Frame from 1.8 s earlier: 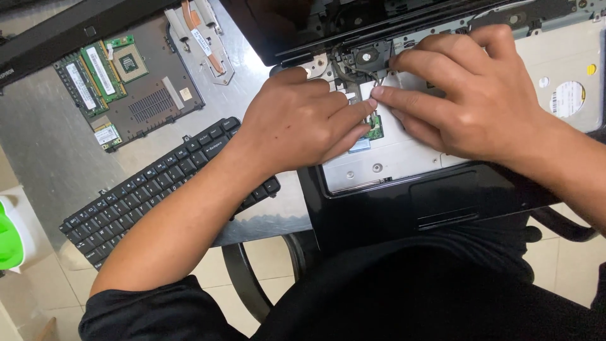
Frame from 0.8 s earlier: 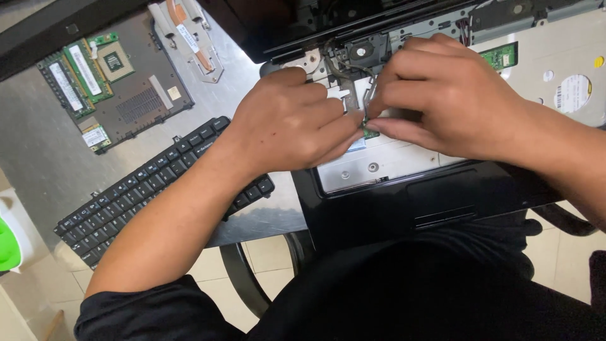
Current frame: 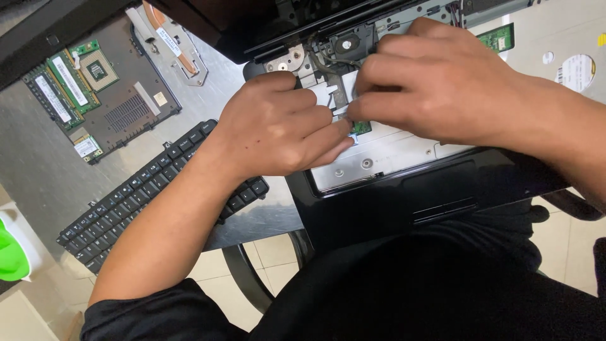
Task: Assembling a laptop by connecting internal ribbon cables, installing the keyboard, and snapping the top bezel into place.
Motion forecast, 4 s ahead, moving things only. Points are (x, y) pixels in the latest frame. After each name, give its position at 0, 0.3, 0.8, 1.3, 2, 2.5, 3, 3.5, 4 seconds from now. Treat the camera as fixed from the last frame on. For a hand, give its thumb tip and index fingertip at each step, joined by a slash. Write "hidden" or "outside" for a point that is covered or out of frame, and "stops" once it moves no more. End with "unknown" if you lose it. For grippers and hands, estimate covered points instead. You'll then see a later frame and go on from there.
left hand: (355, 136)/(326, 129) (359, 138)/(328, 130) (357, 140)/(330, 129) (359, 140)/(322, 133) (360, 141)/(337, 132) (360, 140)/(321, 136) (355, 142)/(330, 130) (353, 142)/(321, 135) (369, 145)/(387, 102)
right hand: (367, 88)/(357, 107) (364, 83)/(358, 102) (366, 85)/(362, 106) (368, 83)/(362, 107) (366, 86)/(358, 106) (368, 96)/(361, 108) (373, 99)/(359, 106) (372, 105)/(364, 109) outside

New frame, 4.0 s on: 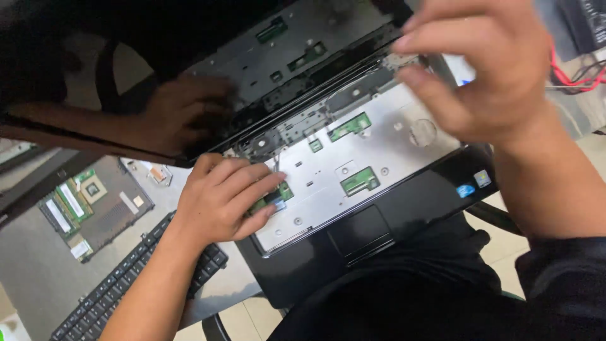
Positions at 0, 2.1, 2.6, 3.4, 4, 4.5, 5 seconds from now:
blue-handled screwdriver: hidden hidden hidden outside outside (543, 32) (544, 33)
left hand: (276, 206)/(282, 175) (398, 180)/(341, 148) (398, 181)/(343, 151) (445, 150)/(432, 132) (449, 142)/(443, 126) (432, 129)/(447, 120) (432, 131)/(449, 120)

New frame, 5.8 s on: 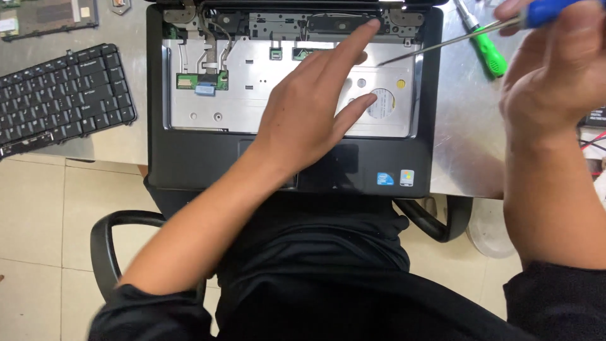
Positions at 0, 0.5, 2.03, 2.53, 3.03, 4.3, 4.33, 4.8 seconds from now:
blue-handled screwdriver: (526, 17) hidden outside outside outside outside outside outside
left hand: (373, 100)/(371, 32) (369, 146)/(379, 79) (367, 144)/(376, 77) (368, 142)/(376, 75) (369, 144)/(376, 76) (342, 45)/(338, 42) (341, 44)/(338, 42) (348, 45)/(346, 38)

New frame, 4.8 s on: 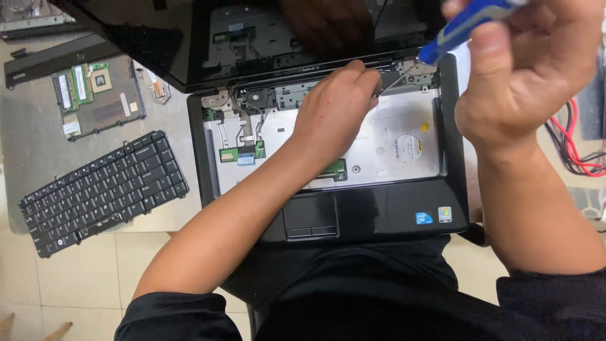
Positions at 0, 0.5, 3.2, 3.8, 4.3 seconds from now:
black laptop keyboard: (104, 193) (104, 193) (299, 140) (291, 148) (298, 152)
blue-handled screwdriver: (438, 45) (451, 48) (483, 96) (496, 97) hidden
left hand: (369, 101)/(366, 97) (354, 101)/(368, 96) (298, 104)/(302, 115) (289, 111)/(304, 102) (278, 106)/(283, 107)
right hand: (487, 25)/outside (516, 30)/outside (543, 99)/(537, 105) (549, 96)/(552, 97) unknown

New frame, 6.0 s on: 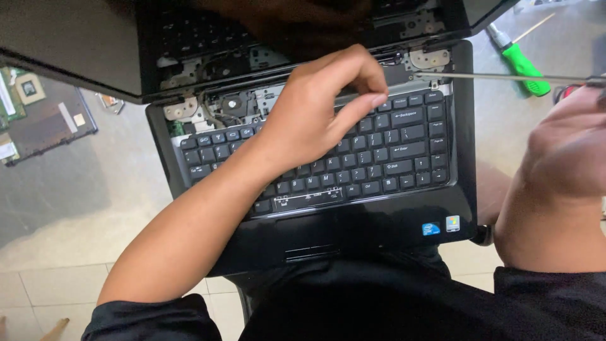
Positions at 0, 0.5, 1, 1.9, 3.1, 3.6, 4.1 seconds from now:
blue-handled screwdriver: (578, 81) (570, 128) (553, 122) (532, 95) (455, 65) (492, 86) (476, 75)
left hand: (384, 96)/(379, 95) (393, 97)/(400, 70) (395, 93)/(402, 72) (378, 122)/(368, 111) (386, 170)/(359, 127) (358, 238)/(386, 135) (355, 246)/(387, 139)
right hand: (596, 113)/(582, 119) outside outside/(604, 140) outside/(577, 75) (483, 52)/(568, 7) (552, 70)/(569, 61) (602, 117)/(548, 32)

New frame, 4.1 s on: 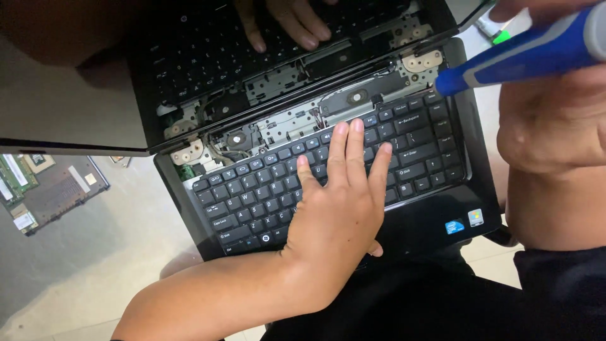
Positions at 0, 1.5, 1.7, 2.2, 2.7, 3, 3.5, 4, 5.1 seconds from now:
blue-handled screwdriver: (469, 74) (457, 64) (457, 76) (462, 79) (461, 64) (471, 70) (453, 68) (461, 65) (465, 63)
left hand: (375, 254)/(389, 145) (335, 257)/(290, 170) (337, 252)/(293, 172) (385, 233)/(372, 141) (405, 233)/(388, 136) stops
right hand: outside/(534, 20) (488, 69)/outside (460, 89)/(572, 25) (486, 83)/(582, 31) (475, 89)/(580, 9) (486, 100)/(598, 27) (505, 77)/(565, 18) (476, 73)/(570, 25) (450, 75)/(575, 21)

